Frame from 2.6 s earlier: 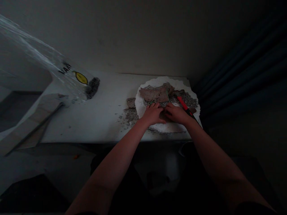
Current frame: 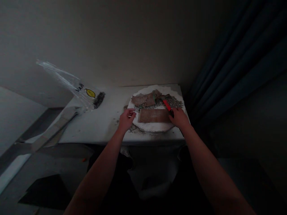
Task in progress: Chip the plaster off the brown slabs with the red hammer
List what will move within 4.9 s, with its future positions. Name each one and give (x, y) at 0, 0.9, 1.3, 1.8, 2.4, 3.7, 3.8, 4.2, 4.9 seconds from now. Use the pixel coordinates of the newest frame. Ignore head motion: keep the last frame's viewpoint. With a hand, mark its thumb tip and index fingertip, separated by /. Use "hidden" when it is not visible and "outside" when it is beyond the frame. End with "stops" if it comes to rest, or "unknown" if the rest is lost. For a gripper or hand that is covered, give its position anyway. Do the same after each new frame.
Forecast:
red claw hammer with black grip: (169, 108) (169, 107) (169, 108) (169, 108) (169, 108) (178, 108) (176, 115) (159, 117) (159, 117)
left hand: (135, 113)/(135, 110) (150, 112)/(150, 112) (151, 114)/(151, 114) stops
right hand: (170, 116)/(171, 113) (168, 113)/(169, 110) (169, 113)/(169, 109) (169, 114)/(170, 110) (169, 113)/(170, 110) (173, 113)/(177, 105) (171, 120)/(174, 111) (157, 126)/(155, 112) (157, 128)/(155, 114)

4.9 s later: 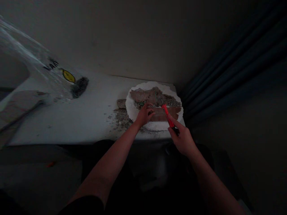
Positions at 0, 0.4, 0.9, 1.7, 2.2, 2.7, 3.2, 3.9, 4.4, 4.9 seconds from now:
red claw hammer with black grip: (169, 118) (165, 119) (168, 117) (164, 120) (165, 118) (170, 116) (165, 121) (162, 123) (172, 120) (174, 124)
left hand: (154, 113)/(153, 113) (154, 114)/(153, 113) (154, 113)/(153, 114) (154, 114)/(153, 114) (154, 114)/(152, 115) (154, 114)/(153, 115) (153, 115)/(153, 115) (156, 119)/(154, 111) (147, 112)/(147, 104) (130, 128)/(128, 126)
right hand: (169, 129)/(167, 115) (167, 130)/(164, 116) (168, 130)/(166, 115) (166, 130)/(164, 116) (167, 130)/(164, 116) (169, 129)/(167, 114) (167, 132)/(164, 119) (164, 134)/(161, 121) (172, 131)/(171, 119) (173, 133)/(173, 122)

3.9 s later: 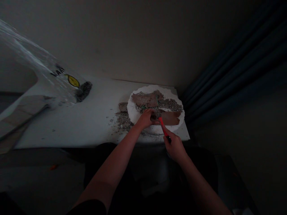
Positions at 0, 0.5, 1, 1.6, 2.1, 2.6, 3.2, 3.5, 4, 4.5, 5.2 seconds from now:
red claw hammer with black grip: (163, 127) (174, 123) (176, 127) stops
left hand: (158, 122)/(156, 114) (149, 115)/(149, 107) (131, 131)/(130, 128) (127, 127)/(127, 124) (152, 116)/(153, 116) (156, 115)/(156, 116) stops
right hand: (166, 137)/(163, 124) (173, 135)/(173, 122) (175, 136)/(175, 125) stops

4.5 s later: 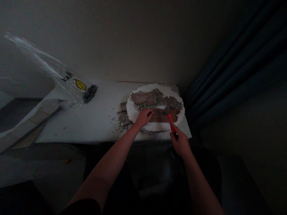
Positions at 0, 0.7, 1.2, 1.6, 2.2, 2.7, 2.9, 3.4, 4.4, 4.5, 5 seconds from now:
red claw hammer with black grip: (172, 124) (172, 124) (172, 124) (172, 124) (166, 123) (162, 123) (165, 120) (166, 120) (161, 121) (163, 121) (164, 122)
right hand: (171, 133)/(171, 121) (172, 134)/(171, 121) (171, 134)/(171, 121) (171, 134)/(171, 122) (167, 133)/(166, 119) (164, 133)/(162, 119) stops

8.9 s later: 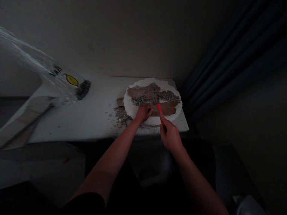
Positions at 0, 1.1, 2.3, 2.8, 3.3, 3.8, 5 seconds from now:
red claw hammer with black grip: (161, 115) (158, 118) (160, 119) (172, 117) stops
left hand: (152, 110)/(151, 112) (153, 114)/(150, 109) (126, 113)/(125, 112) (128, 127)/(126, 123) (124, 116)/(123, 116) (150, 108)/(150, 105) (153, 108)/(153, 107)
right hand: (162, 127)/(160, 112) (160, 129)/(158, 116) (161, 128)/(159, 116) (171, 126)/(170, 115) stops

